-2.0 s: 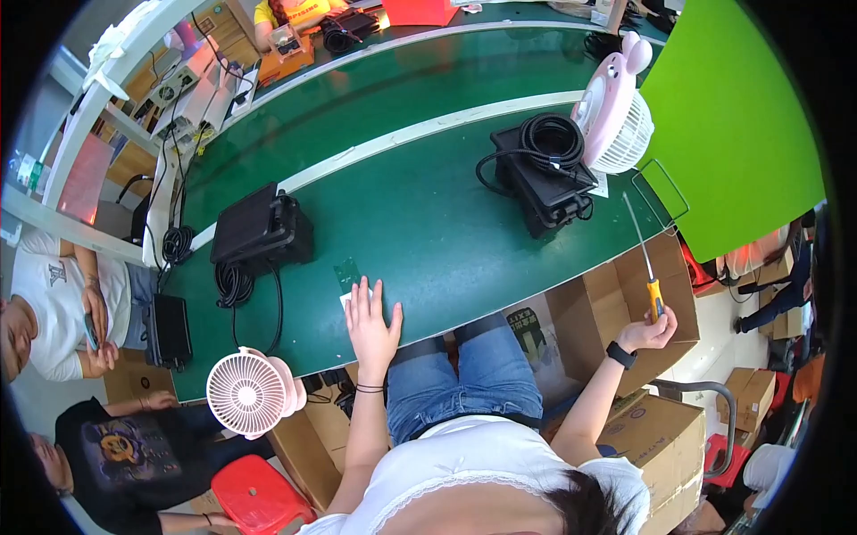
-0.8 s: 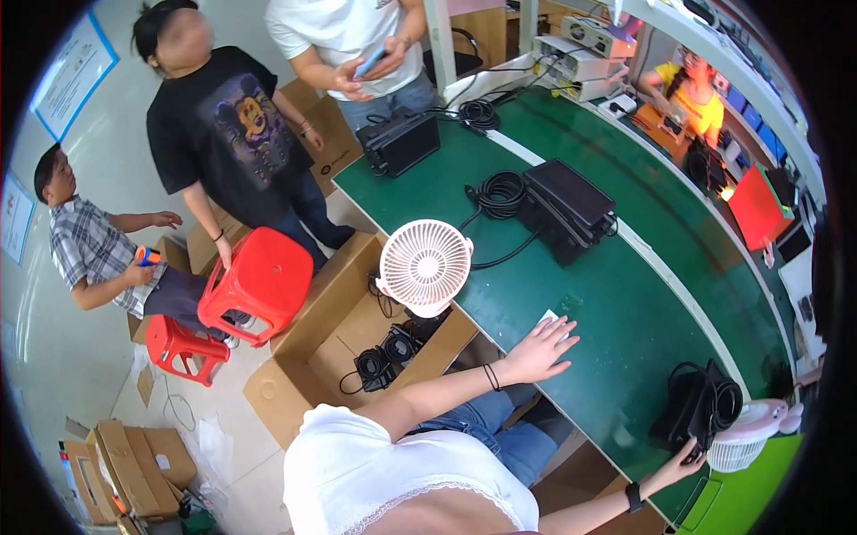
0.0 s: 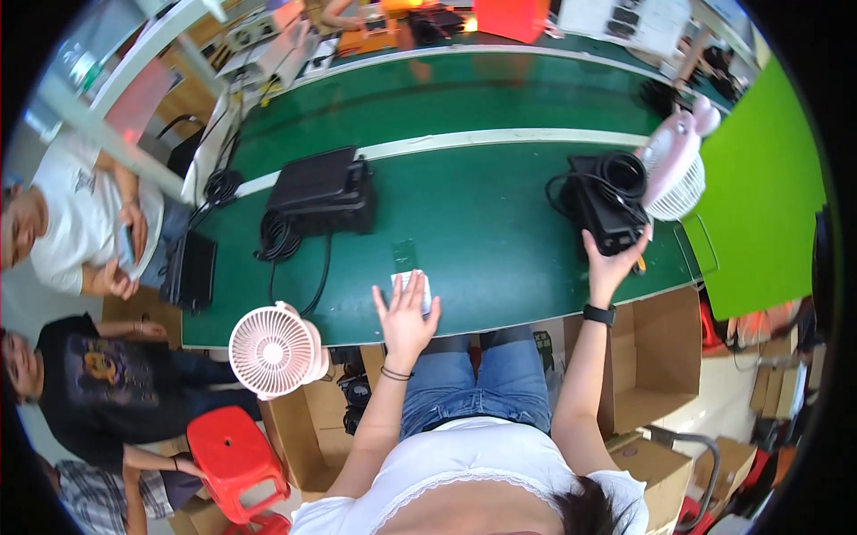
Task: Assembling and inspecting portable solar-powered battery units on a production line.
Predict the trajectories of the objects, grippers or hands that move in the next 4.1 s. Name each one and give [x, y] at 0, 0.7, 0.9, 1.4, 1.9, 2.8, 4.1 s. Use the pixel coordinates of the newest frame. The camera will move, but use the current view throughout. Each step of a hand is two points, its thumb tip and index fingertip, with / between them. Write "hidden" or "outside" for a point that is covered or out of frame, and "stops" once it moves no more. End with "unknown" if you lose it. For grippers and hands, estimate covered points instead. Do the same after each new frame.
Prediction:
black solar battery box: [323, 195] [323, 195] [323, 195] [323, 195] [323, 195] [323, 195] [296, 191]
left hand: [436, 298]/[421, 274] [425, 299]/[425, 289] [426, 300]/[426, 289] [429, 297]/[419, 273] [422, 290]/[423, 284] [351, 255]/[328, 244] [345, 199]/[343, 186]
right hand: [588, 230]/[649, 224] [603, 243]/[662, 242] [636, 254]/[659, 248] [558, 249]/[553, 245] stops

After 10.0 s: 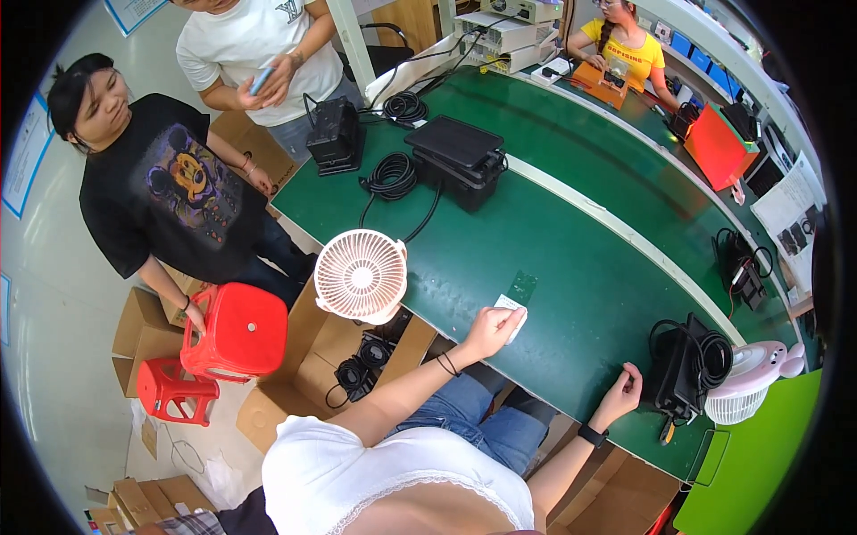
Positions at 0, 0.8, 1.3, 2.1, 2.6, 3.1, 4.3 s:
yellow-handled screwdriver: [668, 429] [668, 429] [668, 429] [668, 429] [697, 472] [696, 453] [677, 432]
left hand: [520, 310]/[508, 327] [524, 311]/[511, 328] [504, 300]/[503, 316] [503, 300]/[502, 316] [501, 305]/[497, 318] [522, 307]/[509, 324] [523, 309]/[514, 323]
right hand: [628, 370]/[626, 365] [628, 374]/[626, 369] [618, 386]/[618, 381] [652, 430]/[657, 426] [678, 509]/[683, 511] [688, 501]/[697, 488] [685, 475]/[694, 460]

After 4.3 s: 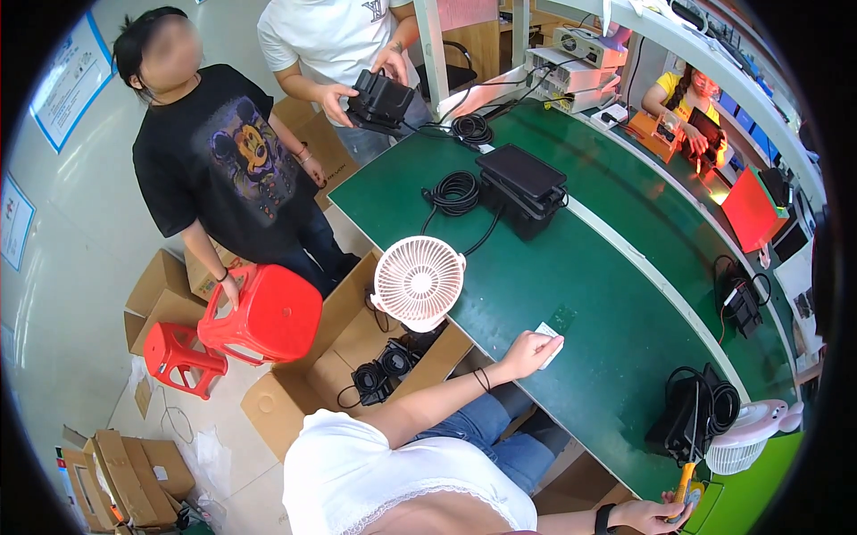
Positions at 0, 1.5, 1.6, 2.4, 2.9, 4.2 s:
yellow-handled screwdriver: [690, 461] [461, 149] [463, 154] [373, 97] stops
black solar battery box: hidden [693, 172] [693, 172] [693, 172] [693, 172] [652, 317]
left hand: [558, 340]/[547, 352] [547, 360]/[553, 351] [552, 356]/[554, 358] [544, 346]/[536, 353] [545, 348]/[527, 361] [549, 341]/[545, 345]
right hand: [686, 509]/[695, 498] [389, 145]/[394, 143] [389, 148]/[394, 145] [543, 194]/[542, 185] [652, 246]/[682, 259] [617, 391]/[647, 379]

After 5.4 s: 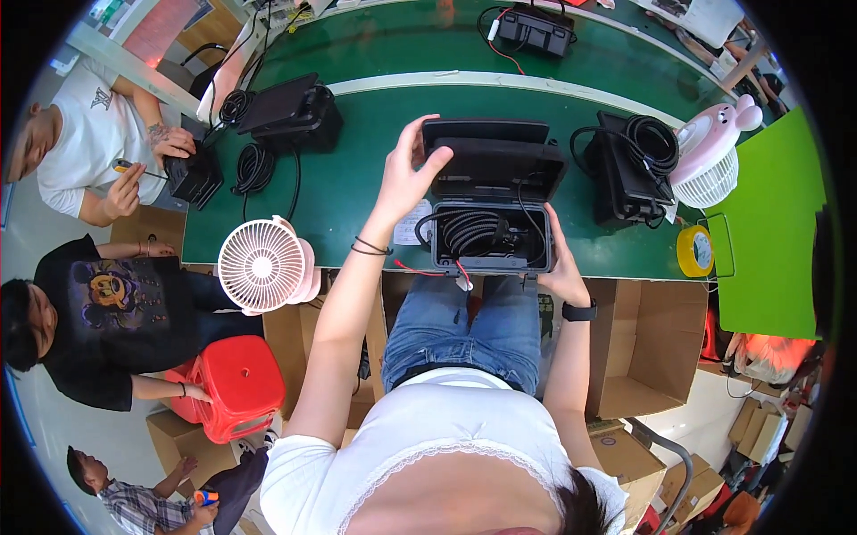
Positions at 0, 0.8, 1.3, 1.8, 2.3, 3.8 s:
black solar battery box: [490, 201] [495, 186] [488, 178] [489, 170] [491, 183] [491, 202]
coiled black cable: [475, 233] [479, 236] [418, 210] [377, 172] stops
red wire with white connector: [459, 274] [459, 274] [459, 274] [459, 274] [475, 283] [510, 237]
left hand: [454, 155]/[435, 118] [487, 242]/[485, 202] [394, 210]/[381, 191] [432, 279]/[446, 273] [459, 288]/[467, 282] [497, 272]/[524, 238]
right hand: [535, 276]/[548, 203] [533, 280]/[546, 206] [532, 280]/[548, 206] [529, 281]/[547, 207] [535, 278]/[548, 206] [528, 141]/[529, 127]

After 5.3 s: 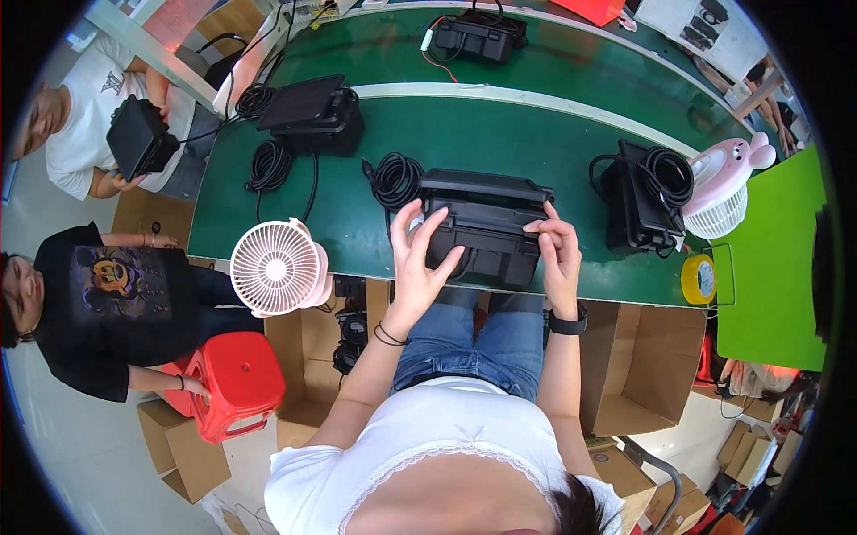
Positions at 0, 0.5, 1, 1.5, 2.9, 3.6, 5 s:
black solar battery box: [483, 230] [484, 226] [483, 227] [481, 226] [443, 237] [452, 234] [500, 242]
left hand: [456, 247]/[437, 213] [457, 245]/[439, 229] [457, 245]/[439, 229] [447, 234]/[424, 217] [380, 227]/[398, 209] [403, 258]/[387, 238] [411, 216]/[404, 185]
right hand: [543, 231]/[539, 224] [539, 256]/[539, 248] [534, 242]/[534, 229] [528, 240]/[557, 217] [448, 295]/[482, 268] [528, 244]/[530, 232] [567, 249]/[566, 237]

